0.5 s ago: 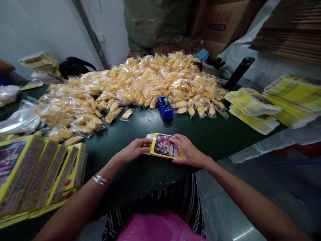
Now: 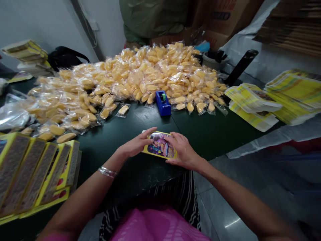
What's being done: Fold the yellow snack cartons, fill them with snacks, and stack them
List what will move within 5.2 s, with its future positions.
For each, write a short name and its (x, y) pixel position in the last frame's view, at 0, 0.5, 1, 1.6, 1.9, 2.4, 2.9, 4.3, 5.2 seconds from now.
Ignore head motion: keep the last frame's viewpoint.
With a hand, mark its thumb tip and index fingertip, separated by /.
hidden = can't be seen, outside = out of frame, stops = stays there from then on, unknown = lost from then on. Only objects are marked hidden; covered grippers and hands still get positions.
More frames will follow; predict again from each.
yellow printed snack carton: (160, 145) (152, 171) (151, 216) (151, 212) (152, 216) (154, 215) (136, 184) (127, 178) (136, 139)
left hand: (156, 140)/(159, 129) (138, 158)/(131, 143) (137, 187)/(139, 181) (139, 178)/(134, 185) (139, 180)/(135, 170) (141, 182)/(142, 185) (134, 153)/(132, 157) (116, 161)/(116, 160) (131, 122)/(132, 123)
right hand: (168, 161)/(165, 137) (157, 164)/(164, 142) (164, 185)/(165, 181) (163, 178)/(166, 179) (164, 181)/(169, 168) (166, 181)/(169, 183) (144, 150)/(147, 152) (139, 158)/(136, 154) (141, 118)/(141, 118)

